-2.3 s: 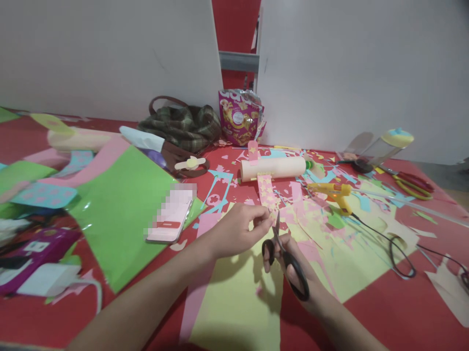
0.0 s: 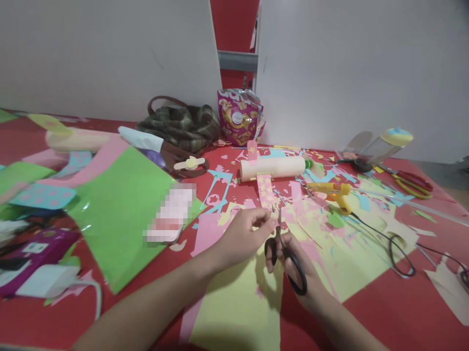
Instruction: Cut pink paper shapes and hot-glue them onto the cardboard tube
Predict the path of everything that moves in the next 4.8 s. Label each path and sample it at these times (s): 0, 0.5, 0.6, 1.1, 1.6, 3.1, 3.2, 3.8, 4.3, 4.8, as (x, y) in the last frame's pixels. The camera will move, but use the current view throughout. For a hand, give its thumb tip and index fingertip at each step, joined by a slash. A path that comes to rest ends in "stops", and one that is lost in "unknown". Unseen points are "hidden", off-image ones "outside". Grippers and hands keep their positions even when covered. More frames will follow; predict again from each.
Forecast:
black-handled scissors: (282, 248) (281, 249) (281, 250) (282, 252) (281, 252) (298, 234) (299, 234) (281, 244) (278, 250) (279, 251)
small pink paper piece: (274, 220) (275, 222) (275, 222) (276, 225) (275, 225) (276, 241) (276, 240) (262, 210) (269, 218) (270, 219)
left hand: (276, 221)/(266, 235) (277, 223)/(271, 242) (277, 223)/(270, 244) (276, 226)/(270, 248) (275, 226)/(268, 247) (272, 232)/(263, 243) (273, 235)/(264, 246) (265, 210)/(255, 222) (267, 218)/(258, 230) (267, 220)/(258, 233)
right hand: (288, 258)/(282, 257) (284, 258)/(278, 259) (284, 258)/(278, 259) (280, 257)/(277, 259) (277, 258)/(276, 260) (278, 245)/(292, 239) (279, 244)/(292, 239) (279, 260)/(281, 250) (288, 270)/(277, 257) (290, 271)/(277, 258)

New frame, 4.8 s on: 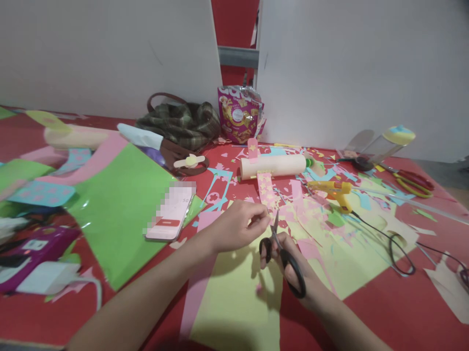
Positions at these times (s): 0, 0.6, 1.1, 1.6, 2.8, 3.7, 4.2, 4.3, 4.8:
left hand: (267, 219)/(258, 231) (266, 219)/(258, 232) (267, 218)/(257, 230) (267, 219)/(257, 231) (270, 221)/(261, 233) (277, 220)/(273, 237) stops
right hand: (290, 269)/(277, 256) (288, 267)/(275, 257) (287, 264)/(277, 259) (286, 265)/(278, 259) (289, 265)/(278, 257) (290, 255)/(280, 256) (286, 254)/(279, 256) (285, 253)/(278, 256) (282, 252)/(277, 255)

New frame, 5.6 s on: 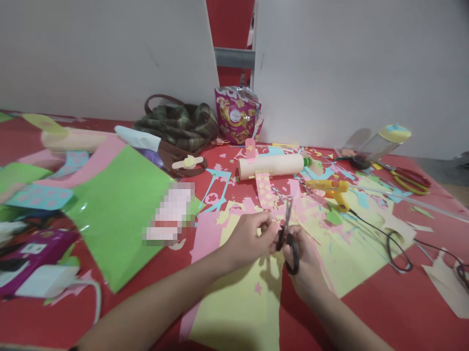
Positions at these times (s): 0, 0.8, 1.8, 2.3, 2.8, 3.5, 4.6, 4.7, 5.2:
black-handled scissors: (287, 236) (296, 233) (285, 239) (277, 248) stops
small pink paper piece: (278, 226) (275, 240) (265, 208) (268, 215) stops
left hand: (276, 225)/(269, 240) (271, 234)/(267, 245) (267, 212)/(259, 226) (267, 217)/(258, 230) (266, 219)/(258, 232) (266, 219)/(257, 232) (262, 219)/(254, 232) stops
right hand: (284, 243)/(288, 243) (277, 244)/(292, 236) (280, 255)/(285, 243) (289, 270)/(276, 255) (291, 273)/(276, 256) (290, 273)/(275, 256) (283, 265)/(278, 257) stops

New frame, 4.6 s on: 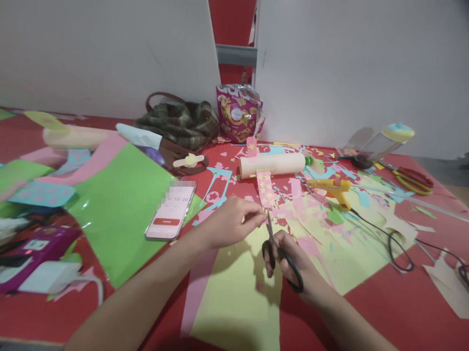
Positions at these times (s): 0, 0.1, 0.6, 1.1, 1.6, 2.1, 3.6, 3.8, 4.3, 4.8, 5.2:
black-handled scissors: (276, 248) (276, 248) (277, 247) (277, 246) (278, 246) (282, 243) (282, 244) (283, 244) (282, 244) (291, 235) (303, 234)
small pink paper piece: (267, 214) (267, 215) (267, 215) (267, 215) (269, 216) (274, 217) (276, 220) (276, 220) (277, 221) (281, 227) (285, 243)
left hand: (263, 217)/(256, 231) (264, 218)/(256, 231) (263, 218)/(257, 231) (264, 218)/(257, 233) (267, 219)/(259, 232) (272, 216)/(267, 232) (277, 221)/(273, 243) (278, 223)/(275, 243) (278, 223)/(274, 243) (278, 227)/(275, 246) (278, 245)/(268, 257)
right hand: (285, 264)/(279, 256) (285, 264)/(279, 256) (284, 262)/(279, 256) (283, 259)/(279, 256) (285, 259)/(278, 255) (290, 254)/(280, 251) (286, 253)/(280, 253) (286, 253)/(281, 253) (285, 252)/(280, 252) (290, 241)/(290, 241) (284, 244)/(298, 234)

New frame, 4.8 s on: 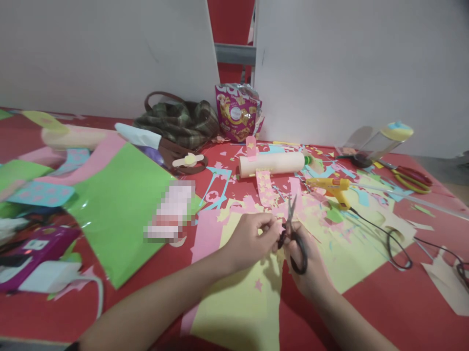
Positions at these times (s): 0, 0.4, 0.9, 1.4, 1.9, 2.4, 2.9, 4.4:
black-handled scissors: (290, 233) (302, 232) (298, 235) (303, 231) (291, 232) (277, 242) stops
small pink paper piece: (280, 225) (284, 242) (279, 245) (281, 235) (274, 216) (267, 209) stops
left hand: (278, 226)/(274, 245) (277, 243)/(267, 255) (272, 244)/(265, 254) (277, 228)/(271, 243) (274, 219)/(268, 233) (266, 210)/(257, 224) (268, 215)/(258, 228) (264, 214)/(257, 228)
right hand: (289, 239)/(289, 240) (283, 242)/(297, 233) (279, 245)/(291, 237) (284, 238)/(299, 235) (279, 240)/(288, 238) (284, 257)/(276, 250) (285, 258)/(276, 252) (285, 256)/(278, 255)

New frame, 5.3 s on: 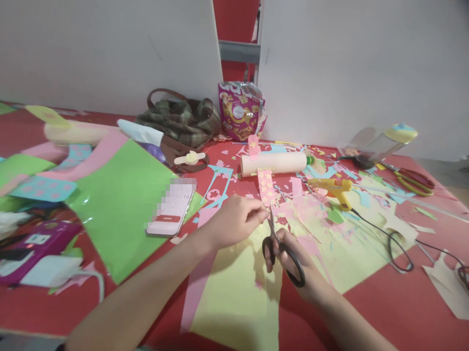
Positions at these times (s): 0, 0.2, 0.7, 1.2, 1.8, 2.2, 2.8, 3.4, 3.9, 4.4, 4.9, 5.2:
black-handled scissors: (278, 242) (278, 242) (278, 242) (278, 241) (279, 241) (281, 241) (280, 240) (280, 240) (280, 240) (282, 235) (299, 228) (294, 232)
small pink paper piece: (269, 211) (269, 211) (269, 213) (269, 211) (270, 212) (272, 213) (273, 214) (274, 215) (275, 216) (276, 217) (278, 232) (273, 237)
left hand: (265, 213)/(259, 227) (265, 213)/(258, 227) (266, 214)/(258, 228) (266, 213)/(257, 227) (267, 213)/(256, 227) (268, 214)/(255, 226) (271, 214)/(262, 230) (272, 216)/(265, 231) (277, 217)/(269, 235) (278, 217)/(269, 236) (278, 232)/(275, 242) (275, 236)/(272, 247)
right hand: (284, 254)/(280, 255) (283, 252)/(280, 254) (286, 253)/(282, 257) (284, 251)/(281, 257) (284, 249)/(282, 258) (285, 247)/(283, 258) (282, 246)/(282, 254) (280, 246)/(280, 253) (280, 246)/(280, 253) (282, 240)/(284, 248) (283, 234)/(295, 231) (278, 238)/(291, 235)

